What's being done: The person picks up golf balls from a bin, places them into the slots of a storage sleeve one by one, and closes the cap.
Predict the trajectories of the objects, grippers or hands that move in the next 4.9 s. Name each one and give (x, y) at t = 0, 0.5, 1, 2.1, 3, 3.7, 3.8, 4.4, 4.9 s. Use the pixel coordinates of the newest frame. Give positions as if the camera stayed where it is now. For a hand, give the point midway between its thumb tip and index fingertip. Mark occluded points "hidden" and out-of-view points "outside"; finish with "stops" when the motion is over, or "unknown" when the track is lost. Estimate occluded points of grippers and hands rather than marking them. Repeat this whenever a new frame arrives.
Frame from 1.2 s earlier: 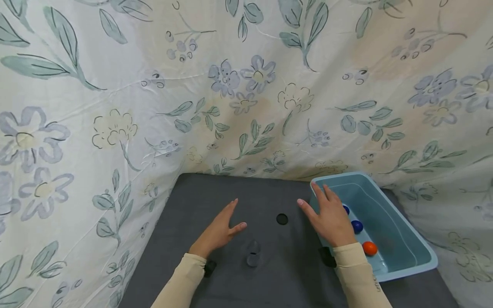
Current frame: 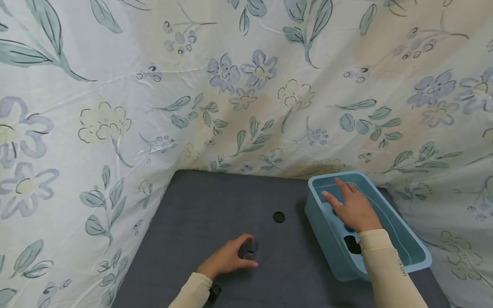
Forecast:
blue golf ball: (342, 211) (342, 211) (342, 211) hidden (339, 206) (341, 197) (340, 197) (338, 192) (336, 187)
clear plastic ball sleeve: (249, 251) (248, 249) (248, 245) (242, 248) (244, 243) (246, 242) (246, 241) (247, 238) (250, 236)
left hand: (258, 252) (259, 253) (261, 250) (255, 253) (259, 246) (260, 246) (260, 246) (262, 240) (265, 237)
right hand: (333, 186) (336, 189) (337, 195) unknown

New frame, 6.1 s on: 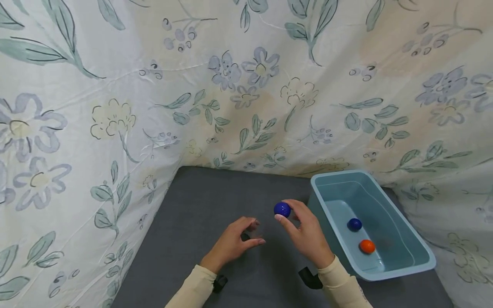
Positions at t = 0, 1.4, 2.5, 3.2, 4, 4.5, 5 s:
blue golf ball: (282, 210) (252, 239) stops
right hand: (281, 211) (273, 218) (324, 202) (357, 193) (356, 209) (357, 216) (359, 226)

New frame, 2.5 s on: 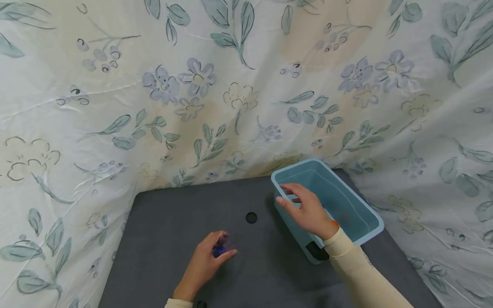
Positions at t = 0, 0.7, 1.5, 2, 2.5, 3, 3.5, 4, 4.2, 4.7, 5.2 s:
blue golf ball: (316, 207) (316, 207) (316, 207) (316, 207) (315, 206) (313, 203) (311, 199) (309, 196) (307, 189) (299, 184) (286, 185)
right hand: (280, 193) (310, 180) (315, 194) (317, 202) (321, 210) (320, 210) (318, 210) (313, 201) (310, 193) (302, 187) (289, 187)

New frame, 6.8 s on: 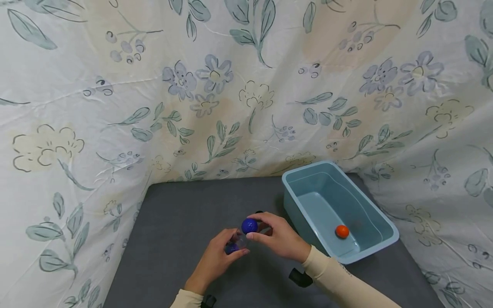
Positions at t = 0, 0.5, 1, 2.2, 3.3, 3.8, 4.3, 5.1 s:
blue golf ball: (250, 227) (239, 243) stops
orange golf ball: (342, 232) (342, 232) (342, 232) (342, 232) (342, 232) (342, 232) (340, 228) (322, 204)
right hand: (248, 228) (244, 233) (261, 213) (315, 193) (337, 224) unknown

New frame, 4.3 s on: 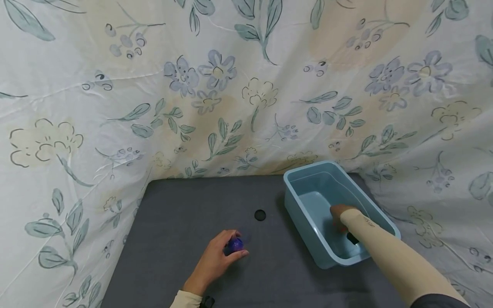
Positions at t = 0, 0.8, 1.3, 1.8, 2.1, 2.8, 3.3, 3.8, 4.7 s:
orange golf ball: (343, 229) (326, 205) (318, 195) (303, 196) (295, 200) (267, 217) (249, 235) (242, 243) (236, 244)
right hand: (339, 225) (326, 210) (316, 197) (300, 197) (291, 201) (263, 219) (246, 234) (247, 229) (263, 221)

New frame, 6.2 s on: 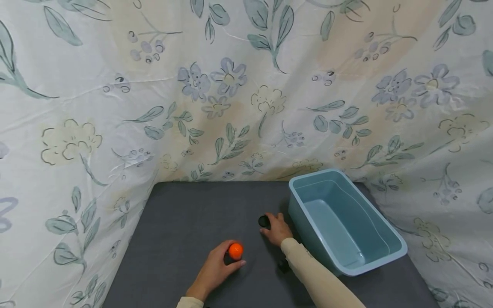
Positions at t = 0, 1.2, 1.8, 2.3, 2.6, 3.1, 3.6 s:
round black cap: (264, 222) (261, 222) (245, 231) (237, 240) (237, 246) stops
left hand: (244, 253) (241, 246) (236, 238) stops
right hand: (265, 223) (259, 221) (246, 234) (239, 245) stops

